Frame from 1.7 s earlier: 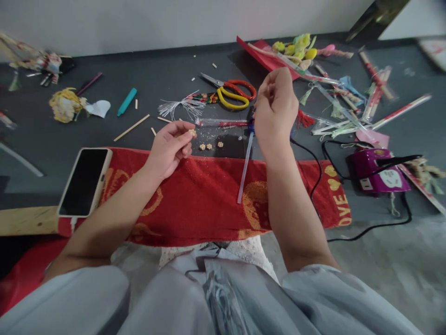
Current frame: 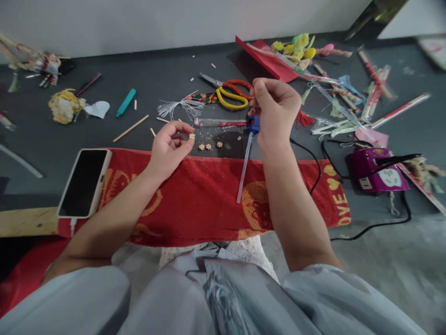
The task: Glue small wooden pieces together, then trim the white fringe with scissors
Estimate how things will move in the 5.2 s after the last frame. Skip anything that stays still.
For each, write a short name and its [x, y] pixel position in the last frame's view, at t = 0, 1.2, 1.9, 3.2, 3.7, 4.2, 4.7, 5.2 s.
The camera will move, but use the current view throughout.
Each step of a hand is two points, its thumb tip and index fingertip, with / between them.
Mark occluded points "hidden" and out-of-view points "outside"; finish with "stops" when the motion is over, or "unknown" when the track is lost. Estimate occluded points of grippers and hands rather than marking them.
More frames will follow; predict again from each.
left hand: [195, 141]/[191, 133] [194, 136]/[187, 130] [196, 141]/[190, 129] [195, 137]/[195, 132] [203, 144]/[198, 137] [198, 140]/[199, 130] stops
right hand: [254, 79]/[246, 88] [218, 113]/[214, 120] [205, 132]/[198, 127] [206, 122]/[213, 138] [198, 137]/[198, 134] [195, 130]/[202, 140] [194, 135]/[194, 139] [192, 136]/[195, 142]

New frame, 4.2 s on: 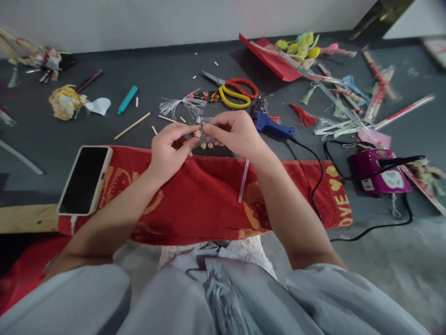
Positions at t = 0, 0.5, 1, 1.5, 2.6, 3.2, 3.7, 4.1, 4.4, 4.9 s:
small wooden flower-shaped cluster: [198, 134] [198, 134] [197, 135] [197, 138] [201, 131] [219, 132] [231, 139] [230, 141] stops
left hand: [200, 138]/[202, 129] [199, 138]/[202, 126] [201, 140]/[204, 129] [201, 142]/[205, 130] [200, 140]/[199, 128] [193, 139]/[198, 133] [194, 140]/[200, 135] stops
right hand: [198, 128]/[205, 138] [197, 133]/[197, 137] [196, 134]/[197, 140] [196, 135]/[196, 143] [197, 132]/[201, 138] [227, 131]/[219, 134] [241, 135]/[231, 139] [242, 136]/[231, 138] [238, 140]/[229, 140] [229, 142]/[225, 141]

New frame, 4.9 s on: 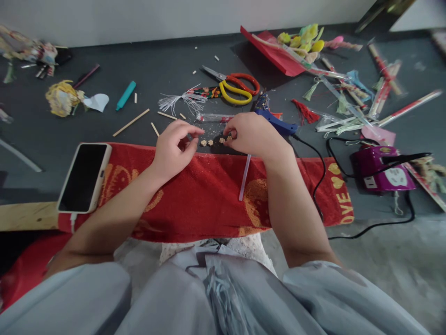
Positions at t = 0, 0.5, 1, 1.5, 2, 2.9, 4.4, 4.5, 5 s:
small wooden flower-shaped cluster: [210, 142] [210, 142] [210, 142] [210, 142] [210, 142] [210, 141] [201, 137] [200, 137] [225, 120]
right hand: [229, 139]/[225, 138] [227, 139]/[223, 139] [230, 135]/[224, 135] [229, 137]/[222, 137] [229, 141]/[222, 140] [215, 140]/[212, 140] [196, 133]/[206, 148] [196, 133]/[205, 145] [229, 124]/[226, 121]

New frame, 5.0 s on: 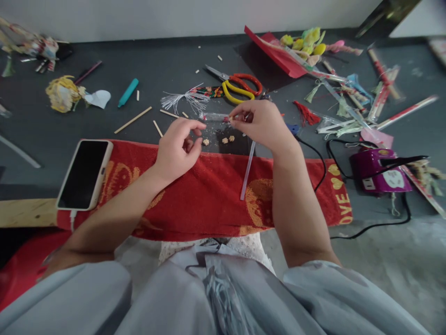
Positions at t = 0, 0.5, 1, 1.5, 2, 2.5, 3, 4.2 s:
small wooden flower-shaped cluster: [229, 119] [229, 132] hidden hidden hidden hidden hidden [228, 133]
small wooden flower-shaped cluster: [206, 141] [206, 141] [206, 141] [206, 142] [208, 140] [204, 135] hidden [221, 118]
left hand: [196, 139]/[203, 129] [196, 139]/[204, 132] [197, 141]/[202, 134] [196, 141]/[202, 135] [196, 142]/[201, 136] [196, 141]/[201, 139] [195, 131]/[196, 134] [181, 128]/[186, 107]
right hand: [232, 123]/[229, 121] [232, 132]/[226, 130] [217, 138]/[213, 136] [208, 143]/[207, 139] [211, 142]/[207, 141] [209, 138]/[204, 136] [208, 142]/[203, 141] [216, 121]/[220, 121]

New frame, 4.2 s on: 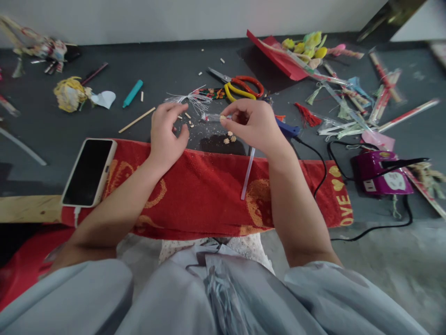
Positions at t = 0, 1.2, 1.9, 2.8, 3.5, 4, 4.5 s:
small wooden flower-shaped cluster: [223, 118] [233, 144] stops
left hand: [183, 128]/[189, 108] [189, 134]/[198, 121] [191, 135]/[200, 124] [192, 135]/[201, 126] [184, 131]/[185, 113] [185, 132]/[187, 114] [187, 133]/[190, 119]
right hand: [218, 122]/[222, 122] [237, 143]/[233, 139] [237, 142]/[236, 140] [237, 131]/[231, 133] [237, 128]/[231, 131] [237, 110]/[241, 126] [237, 114]/[236, 126]

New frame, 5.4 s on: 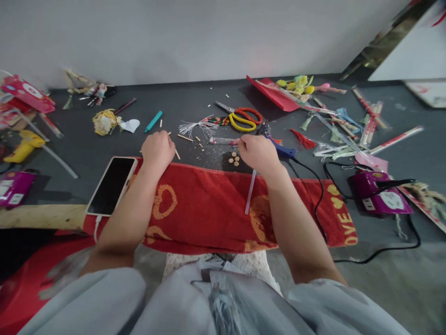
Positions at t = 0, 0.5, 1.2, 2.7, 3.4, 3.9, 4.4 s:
short wooden stick: [177, 154] [176, 151] [174, 147] [213, 140] [206, 149] [199, 148] [187, 153]
left hand: [169, 140]/[169, 140] [179, 150]/[173, 158] [179, 151]/[174, 155] [202, 155]/[197, 150] [205, 153]/[201, 156] [200, 152]/[199, 154] [200, 154]/[201, 152]
right hand: [240, 141]/[241, 150] [240, 142]/[241, 150] [237, 144]/[238, 151] [226, 135]/[225, 134] [214, 149]/[214, 148] [224, 145]/[222, 147] [240, 130]/[240, 131]

